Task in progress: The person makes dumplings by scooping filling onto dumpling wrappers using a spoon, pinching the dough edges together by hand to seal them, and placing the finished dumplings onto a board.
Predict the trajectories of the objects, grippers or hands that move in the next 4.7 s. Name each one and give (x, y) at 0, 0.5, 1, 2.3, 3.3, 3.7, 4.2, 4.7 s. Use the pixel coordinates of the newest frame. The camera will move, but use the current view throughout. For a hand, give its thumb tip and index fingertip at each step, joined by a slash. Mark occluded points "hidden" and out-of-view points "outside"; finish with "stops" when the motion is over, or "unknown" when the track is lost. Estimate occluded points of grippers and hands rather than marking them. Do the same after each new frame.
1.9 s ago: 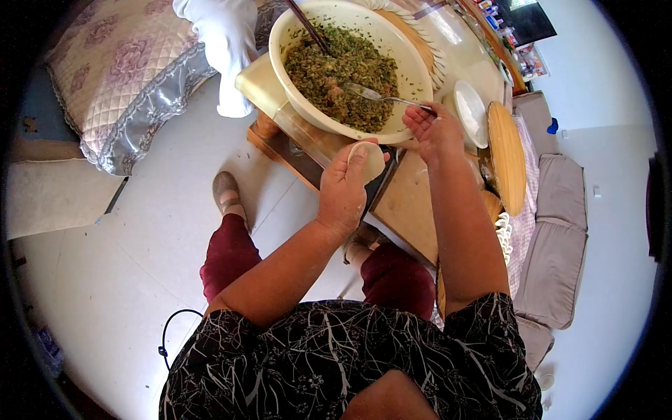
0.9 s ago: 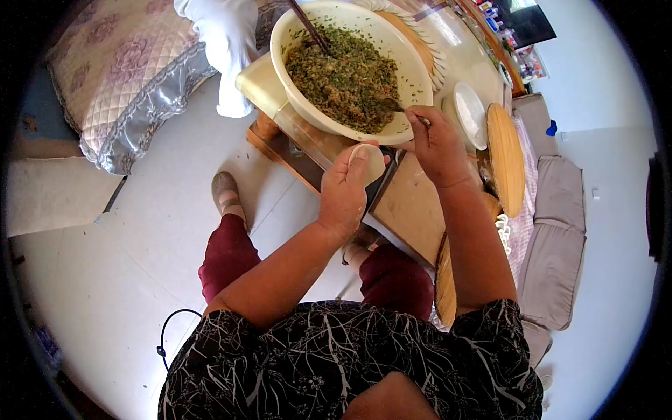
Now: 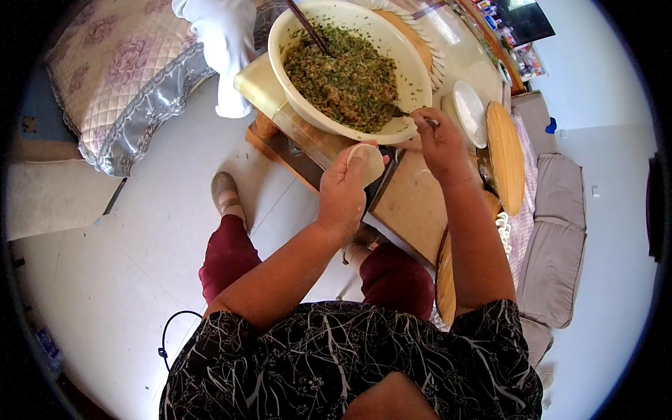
metal spoon: (410, 114) (414, 111) (420, 108) (384, 104) (404, 171) (417, 151) (419, 154) (434, 142)
round dumpling wrapper: (365, 164) (367, 163) (365, 163) (362, 156) (346, 143) (346, 142) (346, 141) (335, 134)
left hand: (362, 151)/(377, 148) (363, 151)/(377, 146) (360, 151)/(371, 145) (355, 145)/(369, 138) (312, 132)/(339, 114) (314, 128)/(346, 110) (313, 128)/(343, 110) (307, 122)/(327, 107)
right hand: (419, 118)/(420, 113) (443, 92)/(433, 100) (457, 103)/(445, 103) (430, 100)/(417, 101) (431, 217)/(425, 205) (483, 160)/(464, 156) (489, 163)/(471, 155) (489, 172)/(479, 162)

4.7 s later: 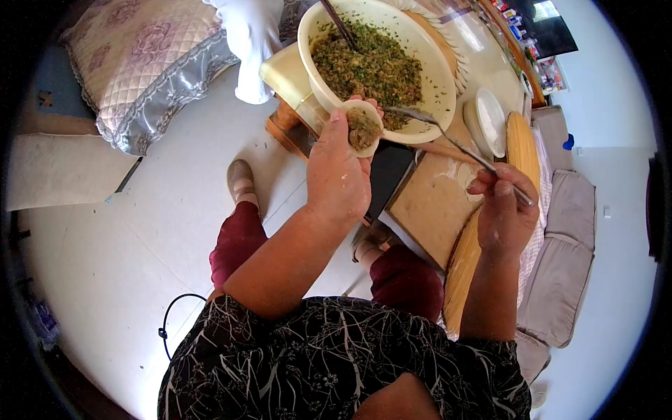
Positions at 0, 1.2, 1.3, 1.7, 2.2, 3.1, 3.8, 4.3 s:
metal spoon: (458, 145) (446, 143) (452, 140) (446, 142) (441, 149) (452, 142) (455, 135) (448, 147)
round dumpling wrapper: (360, 128) (379, 127) (377, 126) (381, 125) (377, 122) hidden (380, 128) (372, 125)
left hand: (334, 114)/(354, 101) (363, 115)/(371, 97) (361, 114)/(370, 96) (363, 113)/(375, 96) (356, 112)/(369, 95) unknown
right hand: (509, 179)/(500, 169) (489, 169)/(479, 161) (497, 169)/(486, 160) (478, 175)/(475, 165) (466, 187)/(465, 175) (471, 180)/(471, 166) (499, 169)/(490, 154) (492, 186)/(482, 170)

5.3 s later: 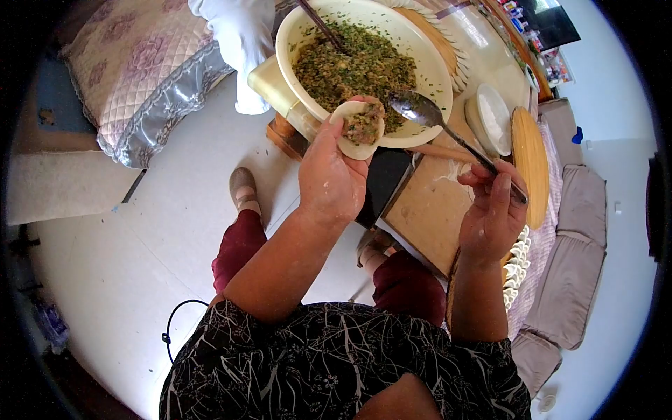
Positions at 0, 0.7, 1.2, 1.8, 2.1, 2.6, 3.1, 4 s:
metal spoon: (458, 140) (439, 140) (464, 128) (434, 131) (427, 120) (416, 117) (423, 112) (402, 105)
round dumpling wrapper: (358, 129) (384, 82) (363, 74) (310, 113) (311, 118) (318, 108) (308, 102) (294, 101)
left hand: (333, 118)/(355, 100) (394, 84)/(391, 67) (339, 58)/(360, 47) (288, 98)/(312, 86) (288, 104)/(311, 92) (289, 102)/(310, 84) (279, 99)/(304, 78) (263, 97)/(284, 78)
right hand: (507, 182)/(496, 163) (475, 159)/(462, 148) (496, 151)/(485, 142) (455, 134)/(444, 129) (450, 114)/(435, 118) (462, 121)/(451, 122) (448, 111)/(438, 110) (443, 100)/(429, 101)

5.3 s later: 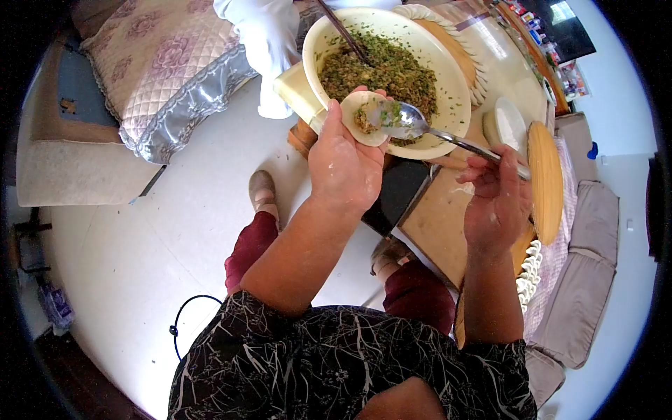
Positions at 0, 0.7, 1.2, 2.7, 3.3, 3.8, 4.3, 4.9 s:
metal spoon: (446, 136) (452, 135) (437, 127) hidden hidden hidden hidden hidden
round dumpling wrapper: (366, 118) (367, 120) (371, 120) (467, 406) (460, 410) outside outside outside
left hand: (331, 107)/(365, 90) (331, 109)/(367, 95) (333, 109)/(369, 96) (472, 413)/(485, 392) (464, 416)/(473, 400) outside outside outside
right hand: (513, 158)/(495, 147) (512, 144)/(495, 138) (454, 147)/(454, 133) (474, 405)/(482, 402) (468, 405)/(472, 403) outside outside/(479, 417) outside

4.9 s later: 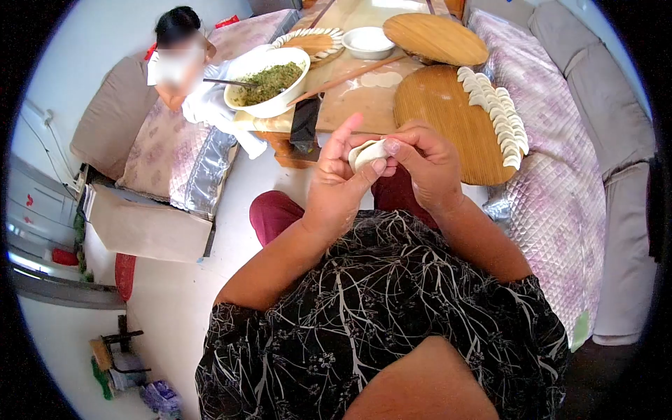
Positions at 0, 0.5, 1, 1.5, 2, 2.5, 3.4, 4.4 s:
round dumpling wrapper: (369, 155) (374, 166) (378, 168) (381, 170) (389, 175) (387, 181) (377, 149) (379, 157)
left hand: (382, 163)/(359, 115) (387, 173)/(355, 114) (390, 179)/(377, 130) (392, 178)/(398, 162) (393, 178)/(401, 175) (388, 177)/(395, 172) (360, 159)/(359, 175) (365, 165)/(366, 178)
right hand: (388, 151)/(384, 138) (390, 154)/(389, 151) (388, 157)/(385, 147) (392, 161)/(385, 154) (387, 167)/(384, 159) (375, 166)/(376, 155) (384, 155)/(373, 153) (388, 158)/(376, 152)

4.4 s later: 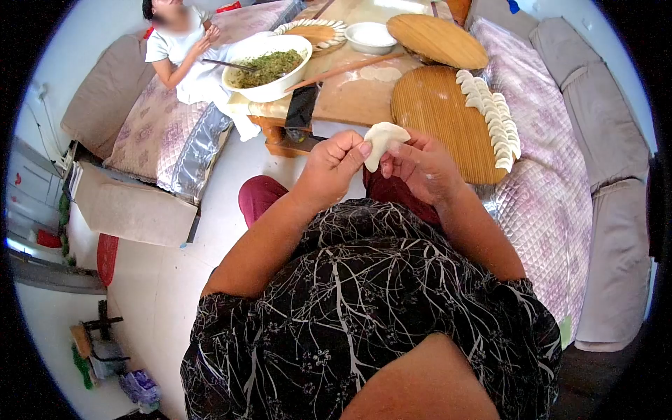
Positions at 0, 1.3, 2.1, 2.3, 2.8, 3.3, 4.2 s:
round dumpling wrapper: (383, 142) (379, 158) (379, 175) (380, 177) (377, 173) (373, 158) (327, 127)
left hand: (370, 148)/(369, 162) (370, 154)/(362, 167) (368, 153)/(362, 171) (364, 153)/(356, 172) (365, 149)/(357, 168) (358, 141)/(354, 155) (313, 128)/(316, 136)
right hand: (393, 143)/(380, 137) (387, 151)/(374, 144) (383, 166)/(374, 164) (383, 167)/(375, 166) (380, 164)/(372, 163) (373, 148)/(364, 151) (331, 122)/(326, 124)

